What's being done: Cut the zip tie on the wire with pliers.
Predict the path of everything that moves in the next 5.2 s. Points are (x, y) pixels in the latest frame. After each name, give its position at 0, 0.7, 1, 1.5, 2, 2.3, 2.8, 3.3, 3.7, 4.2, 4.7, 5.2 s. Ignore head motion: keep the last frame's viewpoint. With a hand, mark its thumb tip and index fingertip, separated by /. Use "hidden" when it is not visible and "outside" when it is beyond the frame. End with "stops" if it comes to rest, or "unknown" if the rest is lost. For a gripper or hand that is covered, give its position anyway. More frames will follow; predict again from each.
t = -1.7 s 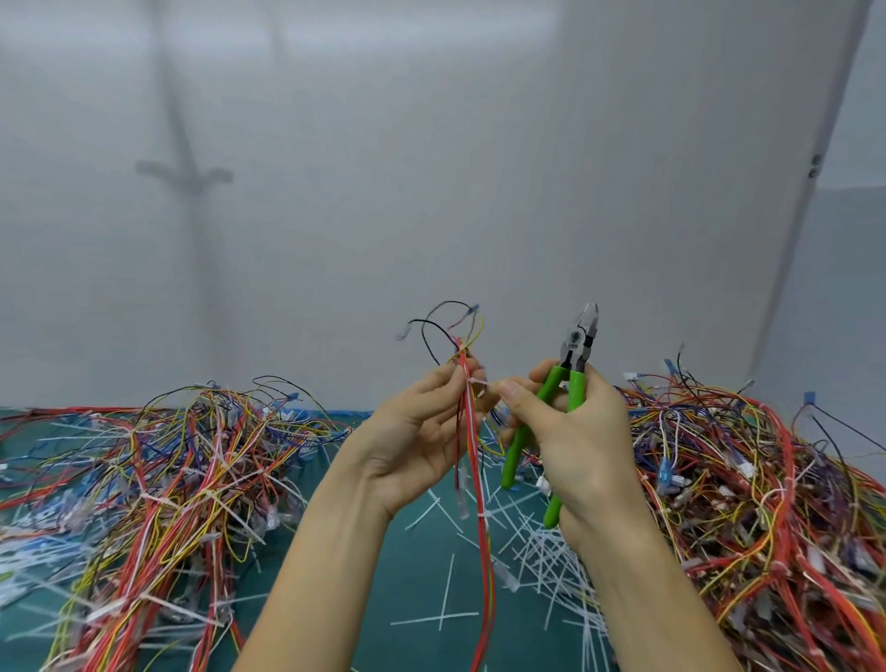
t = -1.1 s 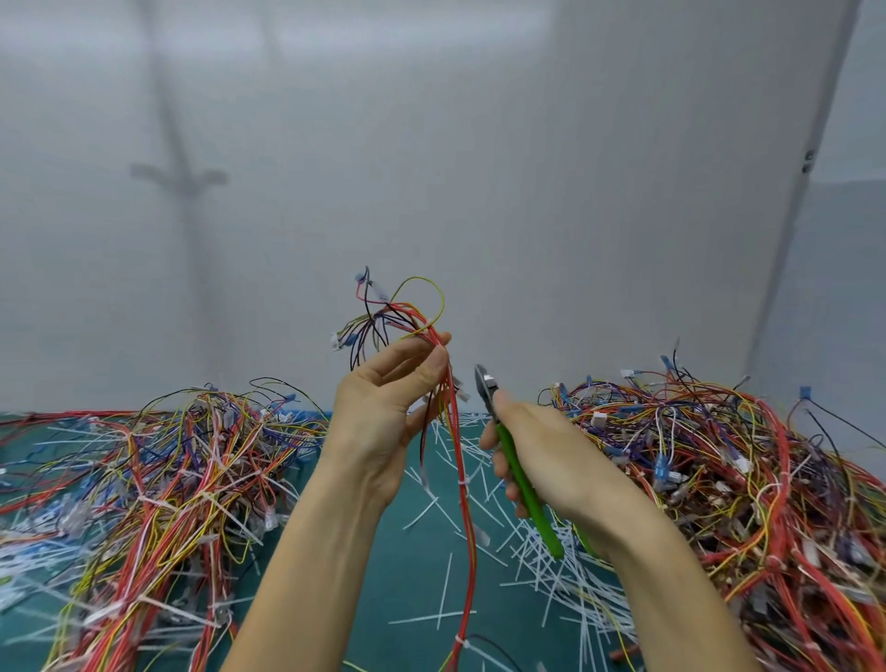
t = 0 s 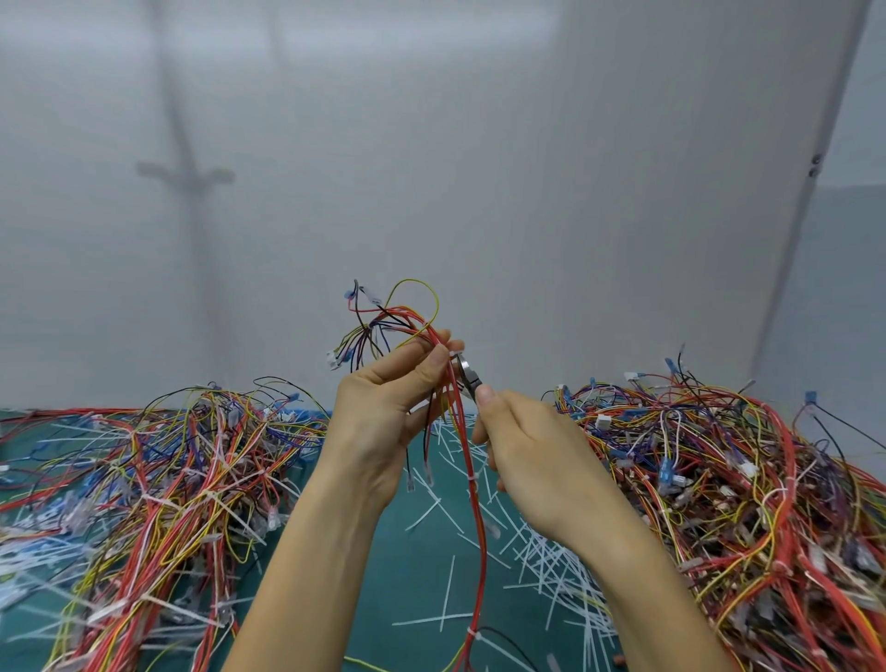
green-handled cutting pliers: (473, 385) (473, 385) (493, 414) (508, 410) (521, 401) (515, 422) (531, 399) (476, 395) stops
red multicolored wire harness: (460, 416) (462, 417) (461, 417) (472, 417) (476, 421) (460, 421) (464, 423) (430, 378) (441, 381) stops
left hand: (448, 350)/(457, 329) (451, 356)/(463, 337) (447, 352)/(457, 340) (450, 361)/(453, 351) (478, 394)/(445, 342) (461, 389)/(429, 329) (475, 430)/(415, 312) (430, 371)/(345, 308) (441, 375)/(368, 313) (443, 375)/(386, 313) (445, 379)/(394, 324) (452, 380)/(387, 324)
right hand: (482, 377)/(477, 438) (481, 373)/(481, 444) (491, 368)/(478, 439) (460, 431)/(465, 442) (478, 396)/(468, 396) (483, 436)/(478, 439) (485, 416)/(500, 419) (480, 390)/(480, 446) (474, 392)/(479, 466) (475, 390)/(484, 460) (469, 392)/(495, 465) (480, 391)/(490, 465)

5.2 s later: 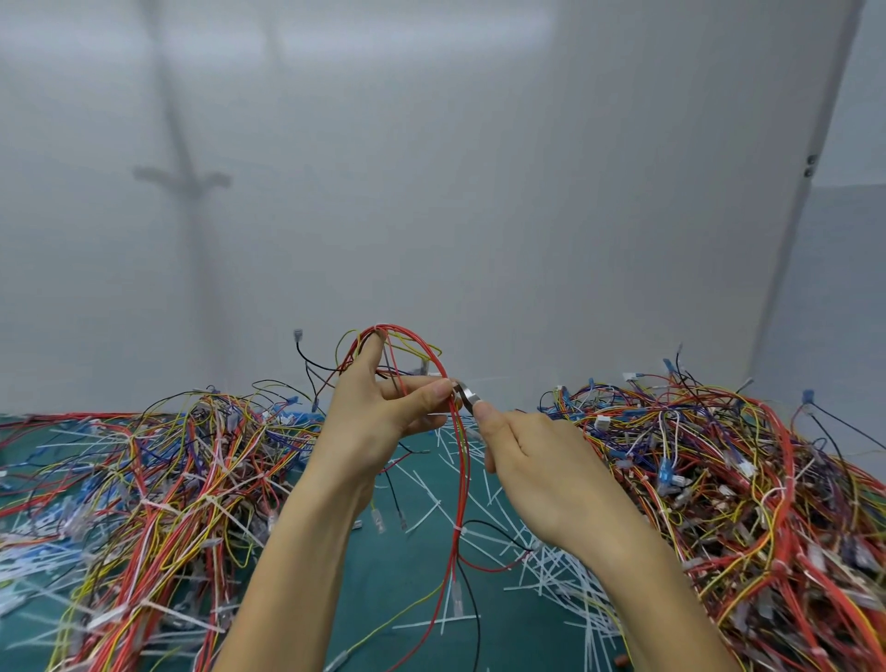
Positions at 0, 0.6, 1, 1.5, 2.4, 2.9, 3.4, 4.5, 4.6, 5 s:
green-handled cutting pliers: (469, 399) (473, 404) (470, 398) (529, 410) (521, 419) (540, 398) (532, 397) (528, 392) (521, 399) (479, 387)
red multicolored wire harness: (447, 384) (449, 384) (448, 383) (429, 379) (445, 364) (478, 350) (483, 359) (439, 376) (434, 372) (436, 353)
left hand: (452, 382)/(385, 327) (455, 380)/(396, 326) (453, 379)/(398, 333) (441, 371)/(403, 345) (427, 357)/(416, 358) (465, 377)/(477, 453) (491, 417)/(492, 427) (436, 357)/(459, 364) (428, 353)/(453, 358) (443, 356)/(464, 356)
right hand: (479, 393)/(489, 467) (490, 388)/(491, 461) (483, 387)/(499, 463) (477, 380)/(493, 449) (472, 434)/(492, 454) (483, 410)/(497, 418) (489, 402)/(481, 400) (501, 366)/(507, 360) (500, 374)/(507, 392) (480, 386)/(500, 444)

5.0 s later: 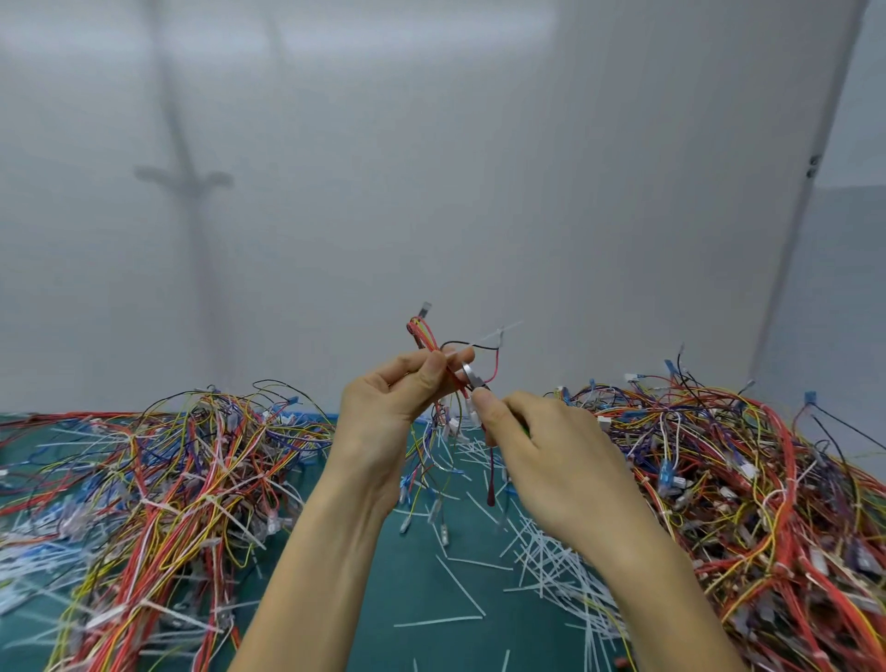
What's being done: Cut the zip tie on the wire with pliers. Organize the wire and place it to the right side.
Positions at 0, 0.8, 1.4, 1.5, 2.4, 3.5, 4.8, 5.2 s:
green-handled cutting pliers: (479, 388) (492, 384) (509, 360) (532, 345) (527, 415) (518, 518) (522, 589) (525, 570)
red multicolored wire harness: (436, 353) (454, 358) (445, 370) (435, 372) (488, 474) (405, 406) (428, 419) (475, 417)
left hand: (443, 356)/(464, 356) (463, 364)/(473, 361) (441, 356)/(460, 355) (425, 348)/(443, 345) (468, 398)/(473, 486) (406, 399)/(415, 374) (417, 401)/(435, 375) (468, 424)/(486, 403)
right hand: (480, 387)/(500, 444) (483, 377)/(507, 442) (511, 358)/(503, 431) (529, 345)/(506, 411) (472, 445)/(487, 440) (513, 518)/(546, 496) (493, 525)/(523, 500) (546, 340)/(500, 359)

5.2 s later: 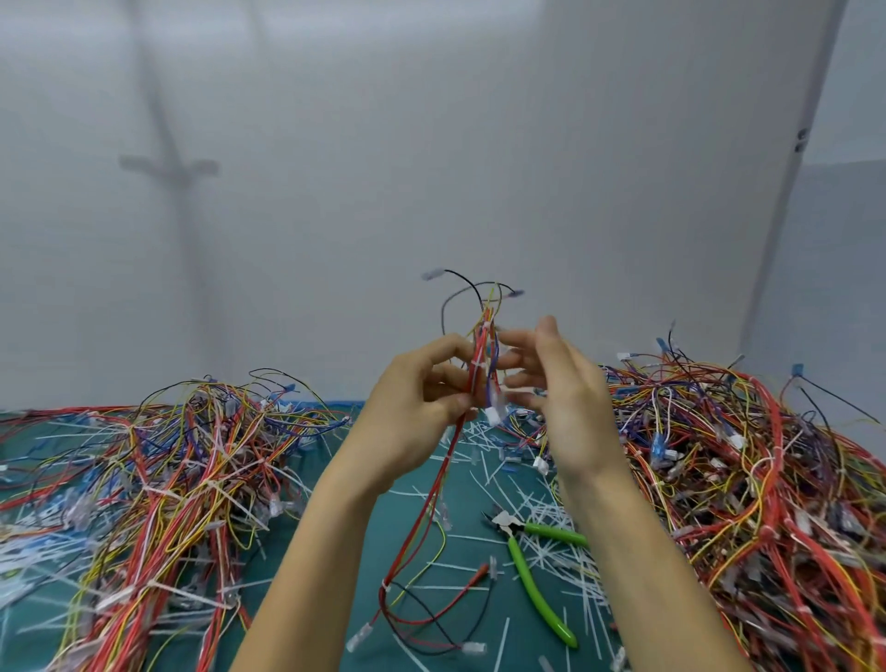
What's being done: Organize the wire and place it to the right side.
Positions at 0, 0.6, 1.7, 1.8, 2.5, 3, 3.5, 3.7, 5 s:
red multicolored wire harness: (471, 395) (533, 395) (515, 397) (526, 397) (552, 389) (534, 400) (478, 402) (469, 402) (474, 362)
left hand: (463, 402)/(480, 381) (462, 384)/(484, 394) (389, 315)/(395, 314) (372, 319)/(376, 324) (430, 355)/(442, 352) (429, 345)/(426, 331) (500, 381)/(480, 369) (476, 371)/(473, 364) (481, 364)/(477, 384)
right hand: (538, 317)/(493, 337) (530, 364)/(505, 355) (506, 364)/(497, 365) (520, 354)/(511, 358) (550, 336)/(533, 335) (524, 340)/(516, 339) (495, 346)/(463, 322) (466, 356)/(453, 313) (470, 369)/(467, 355)

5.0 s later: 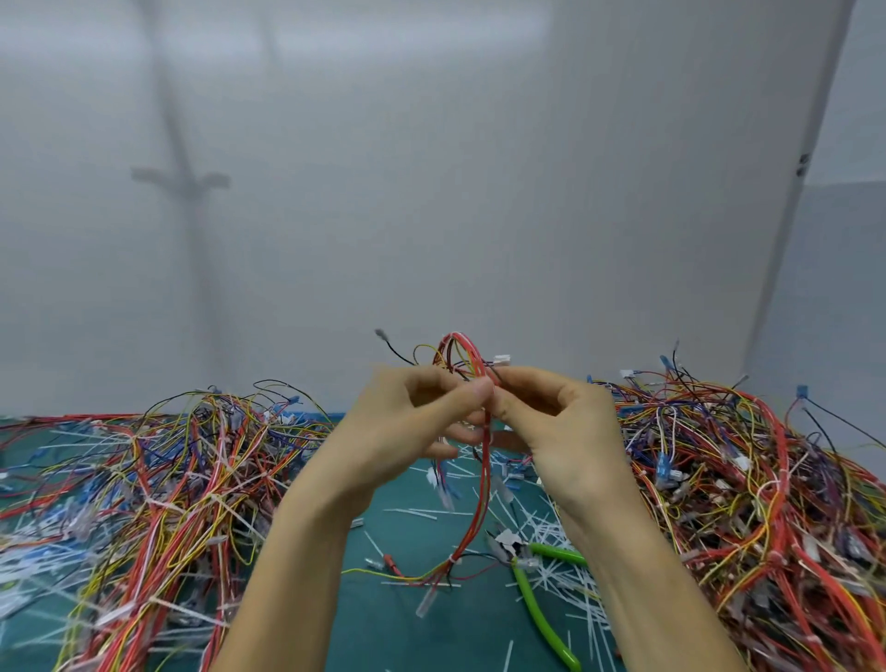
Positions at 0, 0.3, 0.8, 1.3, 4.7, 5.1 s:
red multicolored wire harness: (482, 381) (492, 380) (432, 348) (447, 332) hidden hidden
left hand: (490, 383)/(484, 403) (504, 433)/(511, 410) (450, 353)/(448, 336) (414, 333)/(427, 327) (481, 385)/(480, 398) (332, 457)/(294, 426)
right hand: (478, 387)/(475, 374) (489, 370)/(487, 369) (480, 466)/(470, 447) (492, 389)/(486, 385) (550, 348)/(539, 332) (529, 372)/(517, 355)

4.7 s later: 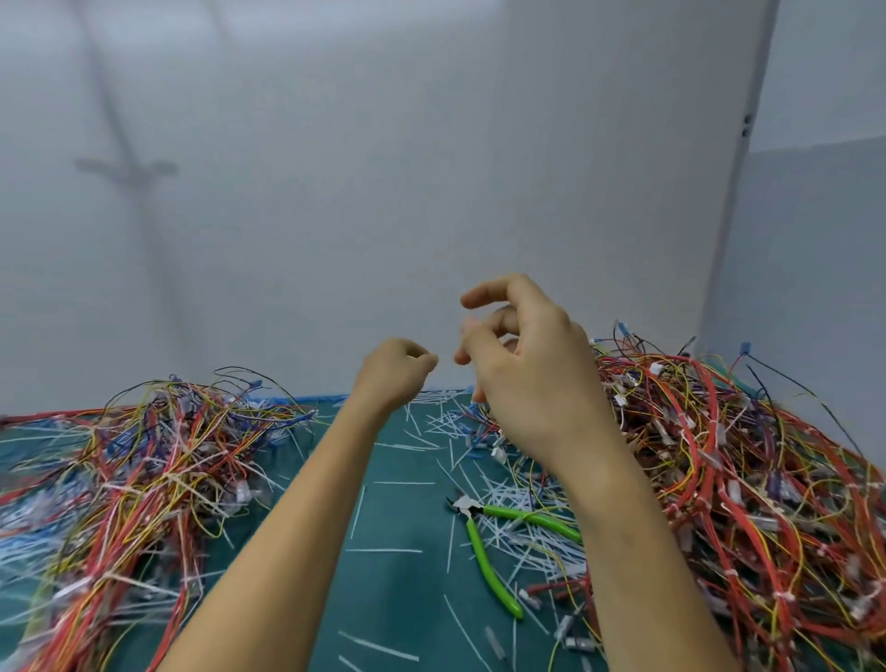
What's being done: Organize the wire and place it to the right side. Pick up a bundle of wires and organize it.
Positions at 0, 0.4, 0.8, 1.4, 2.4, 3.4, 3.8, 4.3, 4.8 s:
red multicolored wire harness: hidden hidden hidden hidden (446, 405) (563, 383) (515, 371) (460, 390) (461, 390)
left hand: (433, 358)/(434, 371) (294, 436)/(254, 408) (247, 437)/(246, 411) (260, 438)/(268, 427) (378, 376)/(386, 388) (288, 449)/(288, 463) (436, 307)/(448, 322) (411, 324)/(441, 325) (439, 323)/(440, 308)
right hand: (468, 313)/(459, 298) (455, 338)/(444, 323) (440, 354)/(433, 339) (410, 383)/(411, 383) (482, 340)/(451, 361) (573, 282)/(539, 293) (514, 300)/(486, 298) (438, 354)/(427, 342) (430, 357)/(443, 365)

